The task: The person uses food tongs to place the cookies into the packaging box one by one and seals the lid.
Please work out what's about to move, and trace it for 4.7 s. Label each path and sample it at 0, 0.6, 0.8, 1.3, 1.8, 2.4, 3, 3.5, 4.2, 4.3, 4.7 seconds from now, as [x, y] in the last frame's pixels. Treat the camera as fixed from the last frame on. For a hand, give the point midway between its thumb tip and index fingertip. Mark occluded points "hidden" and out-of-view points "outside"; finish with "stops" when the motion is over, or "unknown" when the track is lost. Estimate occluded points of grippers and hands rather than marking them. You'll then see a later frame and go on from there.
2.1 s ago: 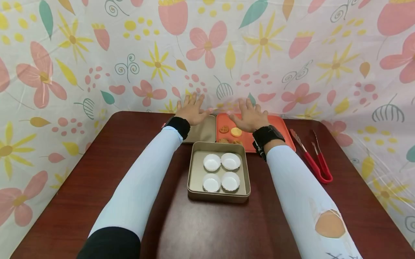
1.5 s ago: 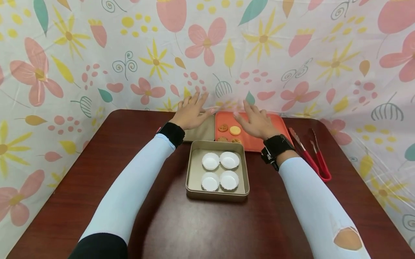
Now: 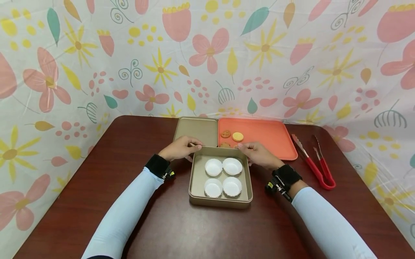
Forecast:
square gold tin with paper cups: [220, 177] [221, 179] [221, 181] [221, 184] [222, 188] stops
left hand: [209, 147] [208, 150] [208, 151] [209, 154] [208, 158] [209, 158] [209, 156] [200, 170] stops
right hand: [242, 148] [242, 153] [242, 154] [243, 158] [245, 163] [245, 164] [245, 163] [245, 164] [250, 154] [254, 149] [277, 139]

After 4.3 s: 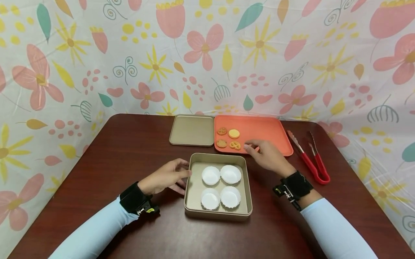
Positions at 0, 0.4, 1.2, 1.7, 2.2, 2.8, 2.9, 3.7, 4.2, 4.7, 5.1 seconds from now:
red-handled metal tongs: [309, 157] [309, 157] [309, 157] [309, 157] [309, 155] [314, 152] [318, 148] [297, 133] [275, 137] [259, 140] [254, 141]
right hand: [250, 146] [272, 135] [302, 140] [314, 149] [311, 165] [320, 156] [325, 152] [301, 136] [279, 140] [264, 145] [257, 147]

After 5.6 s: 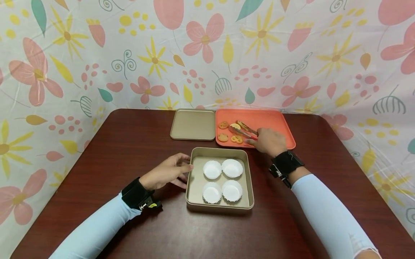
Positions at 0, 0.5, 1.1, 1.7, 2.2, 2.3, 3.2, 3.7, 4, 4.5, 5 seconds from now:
red-handled metal tongs: [255, 135] [257, 132] [260, 129] [256, 136] [252, 147] [251, 150] [247, 165] [242, 172] [242, 172] [241, 171] [240, 163]
round yellow cookie: [235, 127] [236, 122] [236, 117] [227, 123] [220, 134] [219, 138] [214, 157] [211, 165] [211, 166] [210, 166] [210, 170]
right hand: [259, 142] [261, 138] [264, 135] [260, 143] [258, 156] [256, 158] [252, 174] [247, 179] [247, 179] [246, 179] [248, 172]

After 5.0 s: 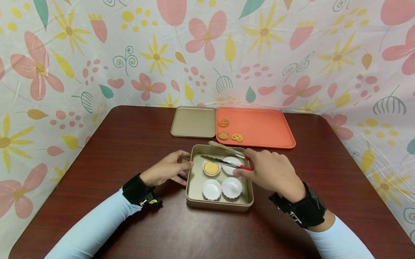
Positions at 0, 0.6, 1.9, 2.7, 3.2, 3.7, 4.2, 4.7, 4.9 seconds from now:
red-handled metal tongs: [241, 160] [252, 143] [259, 144] [259, 143] [260, 144] [261, 142] [267, 137] [269, 139] [269, 142]
pretzel-shaped cookie: [237, 137] [237, 137] [237, 137] [237, 136] [238, 133] [239, 132] [242, 123] [240, 121] [237, 123]
right hand: [249, 170] [258, 152] [265, 150] [264, 150] [265, 149] [266, 149] [270, 145] [273, 146] [273, 149]

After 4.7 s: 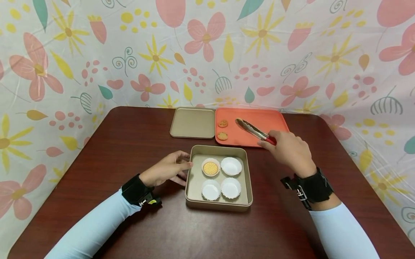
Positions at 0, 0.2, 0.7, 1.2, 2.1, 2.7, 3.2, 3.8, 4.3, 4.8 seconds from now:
red-handled metal tongs: [268, 139] [267, 142] [266, 152] [264, 160] [259, 164] [255, 164] [254, 166] [256, 162] [253, 158] [248, 142]
pretzel-shaped cookie: [239, 121] [236, 123] [231, 136] [229, 148] [227, 157] [228, 160] [230, 163] stops
right hand: [272, 146] [272, 149] [271, 162] [268, 170] [267, 174] [263, 173] [263, 174] [266, 172] [262, 168] [256, 150]

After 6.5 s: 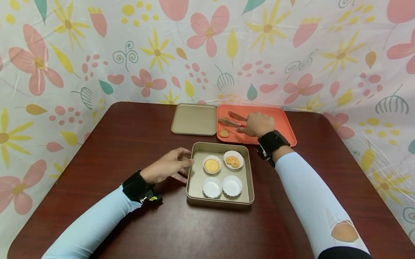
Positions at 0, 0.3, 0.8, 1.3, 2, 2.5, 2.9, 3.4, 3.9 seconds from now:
red-handled metal tongs: [245, 124] [245, 124] [245, 124] [246, 124] [257, 119] [264, 118] [266, 122] [267, 132] [269, 145]
round brown chip cookie: [224, 120] [224, 120] [226, 119] [227, 119] [235, 112] [239, 107] [235, 112] [234, 121] [235, 135]
right hand: [250, 130] [248, 128] [248, 129] [249, 128] [261, 126] [268, 126] [268, 130] [270, 139] [276, 155]

